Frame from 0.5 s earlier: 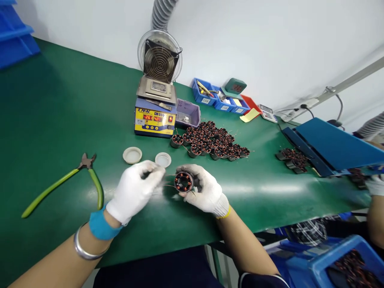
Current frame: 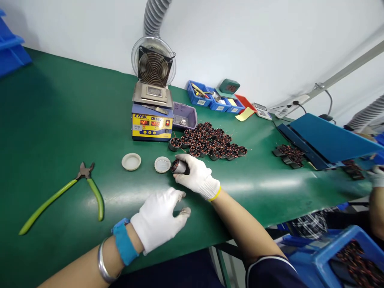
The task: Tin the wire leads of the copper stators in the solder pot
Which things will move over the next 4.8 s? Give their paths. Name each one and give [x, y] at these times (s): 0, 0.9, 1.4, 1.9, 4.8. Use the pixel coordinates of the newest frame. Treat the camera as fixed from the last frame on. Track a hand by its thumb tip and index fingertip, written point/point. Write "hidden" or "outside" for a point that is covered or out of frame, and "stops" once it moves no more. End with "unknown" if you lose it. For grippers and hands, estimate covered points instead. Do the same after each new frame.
copper-wound stator: [179, 166] hidden hidden [163, 63] hidden
left hand: [184, 207]/[183, 196] [184, 211]/[184, 196] [181, 202]/[183, 187] [183, 207]/[185, 192] unknown
right hand: [177, 176]/[175, 156] [170, 151]/[164, 148] unknown

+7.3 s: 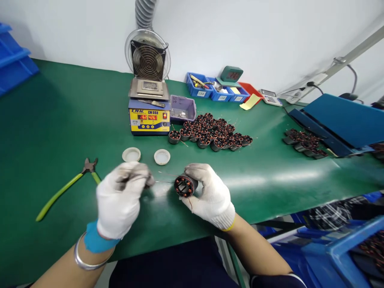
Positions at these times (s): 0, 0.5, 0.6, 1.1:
copper-wound stator: [185, 185] [186, 162] [182, 155] [179, 152]
left hand: [155, 172]/[152, 176] [164, 183]/[159, 194] [187, 200]/[177, 205] [191, 207]/[190, 196]
right hand: [183, 190]/[183, 172] [185, 172]/[184, 153] [183, 165]/[181, 149] [178, 160]/[175, 142]

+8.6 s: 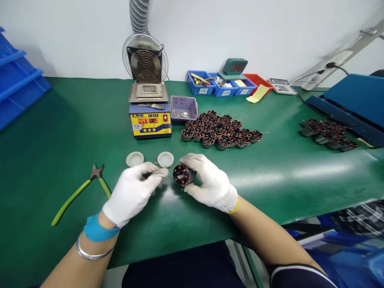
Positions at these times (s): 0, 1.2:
copper-wound stator: [183, 174] [181, 154]
left hand: [164, 170]/[159, 178] [195, 217]/[188, 212]
right hand: [191, 182]/[180, 162] [181, 163]/[174, 145]

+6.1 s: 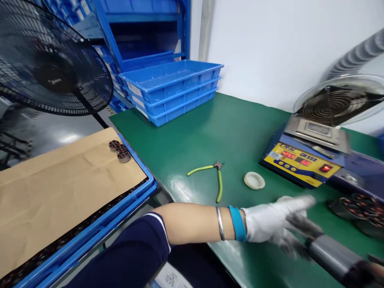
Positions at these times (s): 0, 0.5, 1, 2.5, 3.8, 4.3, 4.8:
copper-wound stator: [304, 229] [310, 228] [348, 262] [332, 229] [380, 116] [378, 101] hidden
left hand: [340, 220]/[334, 243] [346, 251]/[331, 215] [334, 264]/outside outside outside/[334, 275] outside/[318, 280] [332, 276]/[322, 253]

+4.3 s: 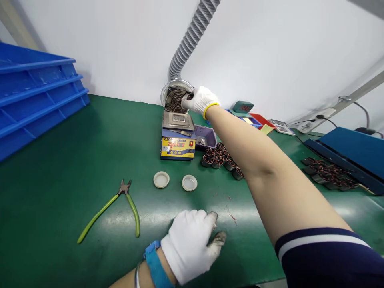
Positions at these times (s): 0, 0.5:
left hand: [220, 234]/[212, 224] [213, 218]/[207, 204]

